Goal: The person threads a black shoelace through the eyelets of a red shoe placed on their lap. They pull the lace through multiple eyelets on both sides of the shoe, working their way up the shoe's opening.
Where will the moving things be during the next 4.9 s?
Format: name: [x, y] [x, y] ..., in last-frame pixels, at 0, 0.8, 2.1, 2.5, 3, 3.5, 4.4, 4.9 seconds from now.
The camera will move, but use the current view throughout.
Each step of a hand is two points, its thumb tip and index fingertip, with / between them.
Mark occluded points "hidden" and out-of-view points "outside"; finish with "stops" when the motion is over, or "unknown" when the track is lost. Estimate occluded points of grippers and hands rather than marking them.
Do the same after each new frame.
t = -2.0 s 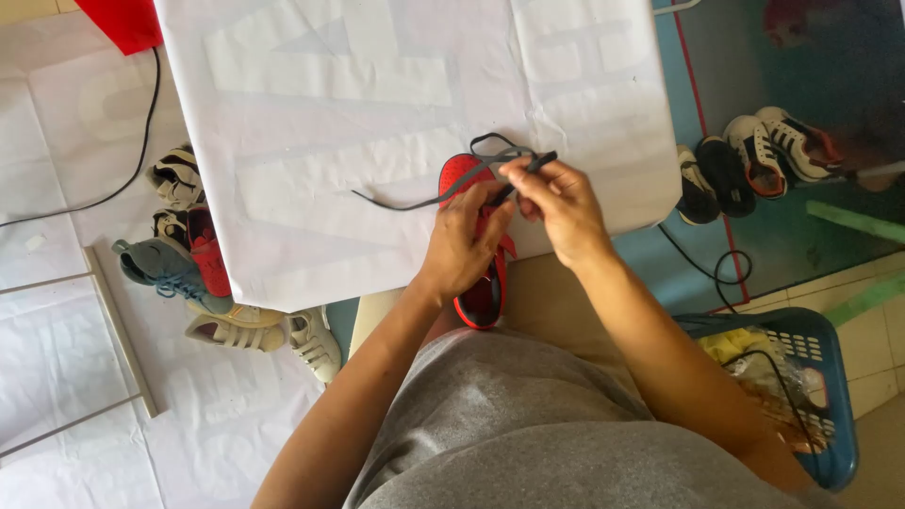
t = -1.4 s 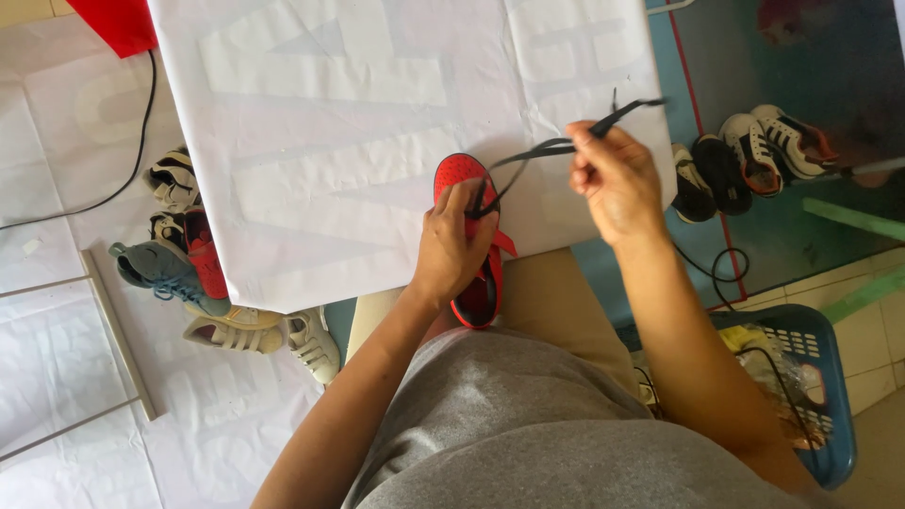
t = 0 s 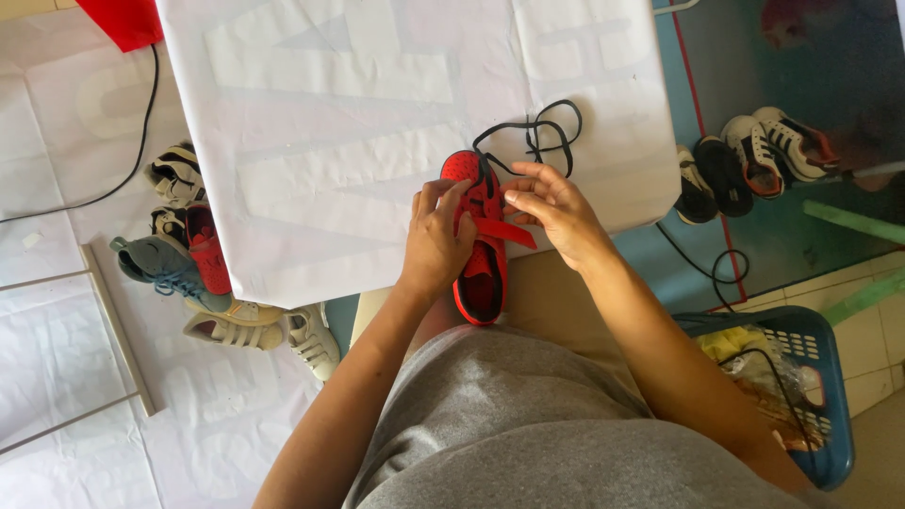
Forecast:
black shoelace: [534, 137] [533, 139] [529, 134] [519, 147] [515, 147] [528, 162] [533, 179] [485, 162]
left hand: [466, 218]/[470, 182] [465, 221]/[472, 183] [475, 217]/[477, 187] [477, 195]/[466, 188] [496, 207]/[491, 194] [499, 210]/[490, 191] [486, 227]/[491, 217] [387, 185]/[391, 187]
right hand: [509, 199]/[514, 167] [496, 212]/[492, 183] [496, 209]/[497, 172] [511, 200]/[510, 179] [532, 178]/[529, 161] [548, 171]/[547, 143] [561, 154]/[555, 150] [597, 144]/[598, 135]

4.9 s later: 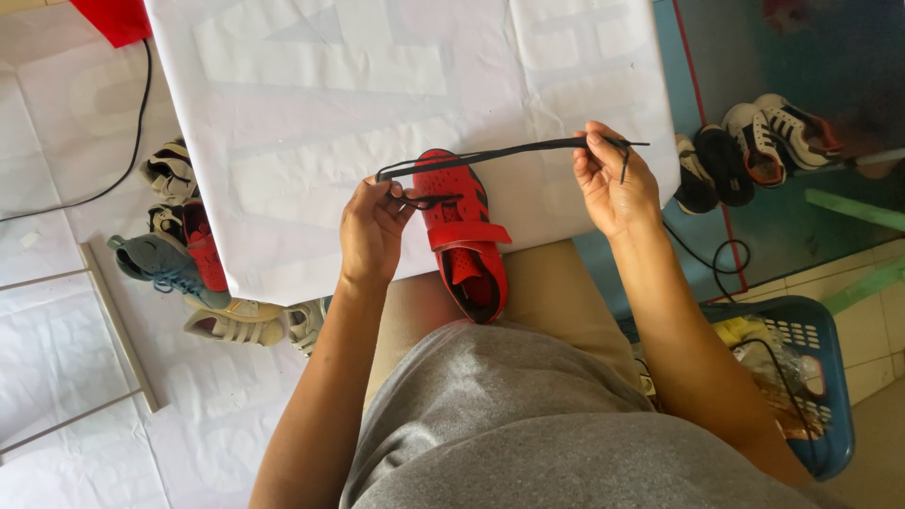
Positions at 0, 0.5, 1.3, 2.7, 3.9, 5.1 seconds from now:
black shoelace: [481, 156] [481, 152] [481, 140] [541, 167] [520, 151] [435, 134]
left hand: [380, 180]/[385, 183] [373, 174]/[375, 174] [390, 162]/[392, 160] [522, 202]/[540, 184] [390, 212]/[411, 218] [445, 191]/[439, 189]
right hand: [595, 134]/[595, 125] [634, 122]/[609, 120] [626, 127]/[619, 119] [554, 161]/[541, 147] [661, 87]/[644, 77] [469, 186]/[470, 180]

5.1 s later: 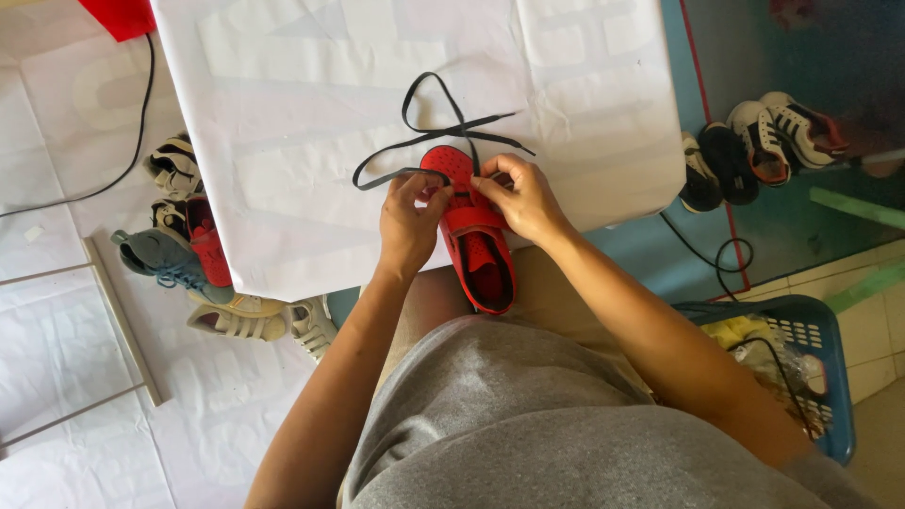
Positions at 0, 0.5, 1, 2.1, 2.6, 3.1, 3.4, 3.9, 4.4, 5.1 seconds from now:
black shoelace: [441, 133] [442, 132] [443, 133] [452, 127] [446, 134] [479, 156] [479, 150] [443, 127] [442, 130] [473, 168]
left hand: [451, 189]/[445, 188] [448, 187]/[442, 187] [449, 186]/[442, 187] [472, 182]/[460, 169] [441, 188]/[433, 170] [442, 170]/[446, 172] [426, 161]/[429, 175] [416, 156]/[422, 173] [439, 181]/[448, 175] [459, 187]/[461, 188]
right hand: [475, 185]/[476, 179] [482, 180]/[486, 182] [485, 175]/[486, 179] [476, 184]/[479, 178] [478, 198]/[477, 181] [566, 134]/[566, 125] [586, 125]/[587, 123] [551, 144]/[562, 128] [465, 234]/[466, 188] [507, 185]/[512, 176]

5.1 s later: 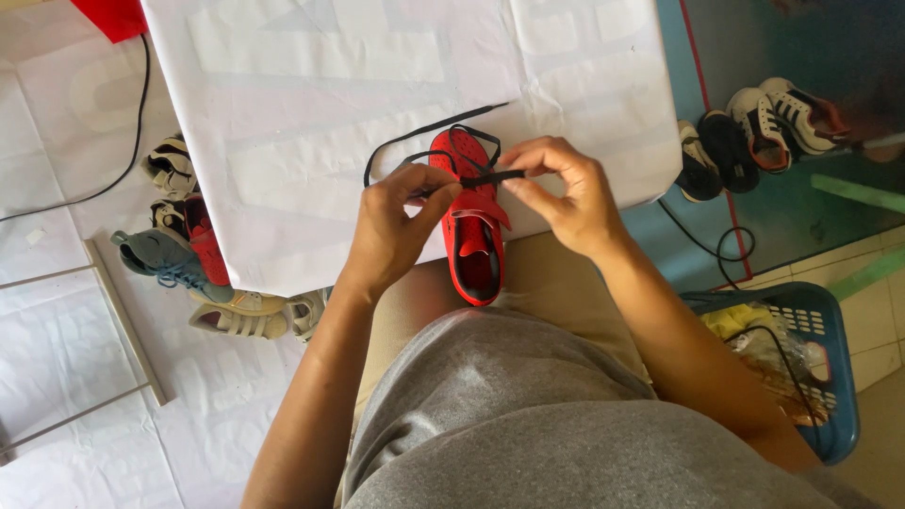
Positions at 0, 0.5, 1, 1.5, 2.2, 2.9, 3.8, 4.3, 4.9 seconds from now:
black shoelace: [470, 168] [492, 160] [504, 152] [500, 148] [497, 160] [497, 163] [484, 179] [489, 171] [463, 179]
left hand: [455, 188]/[457, 189] [442, 181]/[447, 174] [444, 182]/[445, 172] [461, 191]/[469, 180] [455, 199]/[449, 178] [469, 220]/[463, 187] [469, 207]/[454, 196] [471, 202]/[447, 185] [441, 192]/[443, 183]
right hand: [504, 185]/[509, 176] [562, 150]/[571, 138] [617, 131]/[622, 110] [569, 155]/[576, 102] [511, 184]/[502, 175] [498, 178]/[492, 172] [484, 190]/[484, 178] [490, 180]/[489, 166] [472, 187]/[474, 178]

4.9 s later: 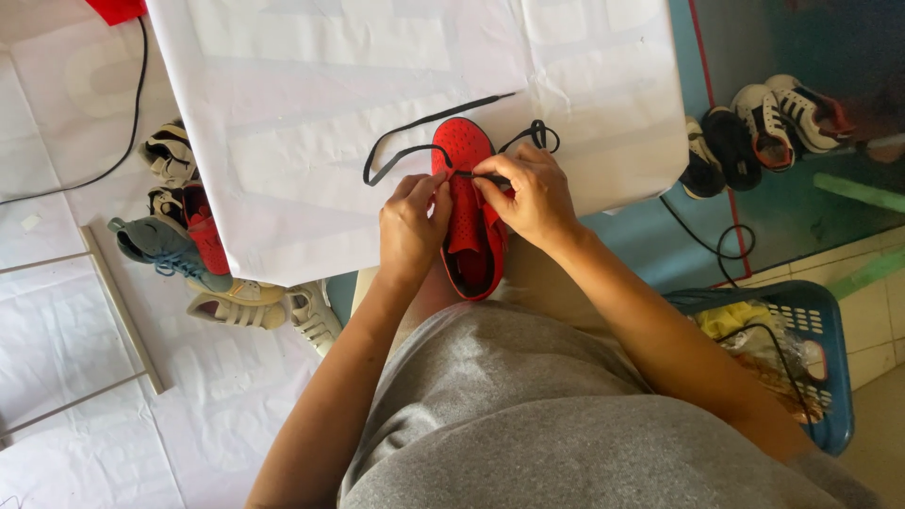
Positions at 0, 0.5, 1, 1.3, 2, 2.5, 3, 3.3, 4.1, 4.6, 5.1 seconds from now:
black shoelace: [467, 171] [442, 161] [442, 161] [442, 160] [440, 161] [441, 160] [449, 159] [450, 158] [454, 159] stops
left hand: [444, 185]/[445, 175] [430, 187]/[436, 181] [427, 187]/[435, 184] [426, 188]/[435, 185] [425, 189]/[434, 185] [428, 186]/[434, 182] [436, 186]/[440, 182] [440, 184]/[442, 183] [464, 193]/[443, 181] stops
right hand: [475, 180]/[477, 170] [458, 185]/[459, 183] [455, 184]/[461, 181] [454, 185]/[462, 182] [453, 192]/[453, 190] [454, 192]/[455, 188] [463, 187]/[462, 181] [466, 188]/[468, 179] stops

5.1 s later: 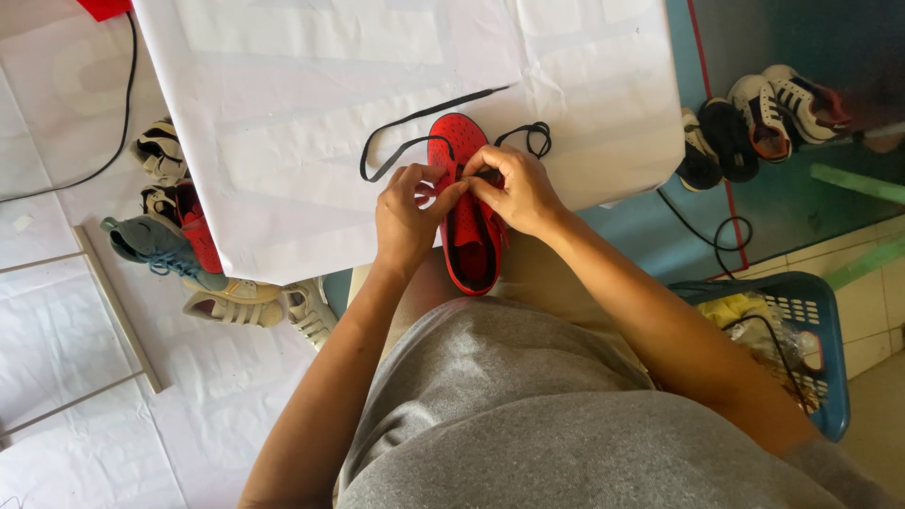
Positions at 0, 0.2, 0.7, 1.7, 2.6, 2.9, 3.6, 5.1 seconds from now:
left hand: [467, 188]/[439, 178] [465, 188]/[439, 181] [465, 187]/[441, 183] [435, 173]/[433, 175] [414, 176]/[421, 176] [416, 172]/[421, 173] [438, 174]/[439, 173] [440, 188]/[434, 187]
right hand: [466, 182]/[467, 178] [468, 186]/[465, 182] [468, 185]/[465, 181] [465, 180]/[459, 170] [462, 179]/[461, 159] [464, 179]/[457, 165] [465, 178]/[451, 171] [465, 179]/[460, 167]

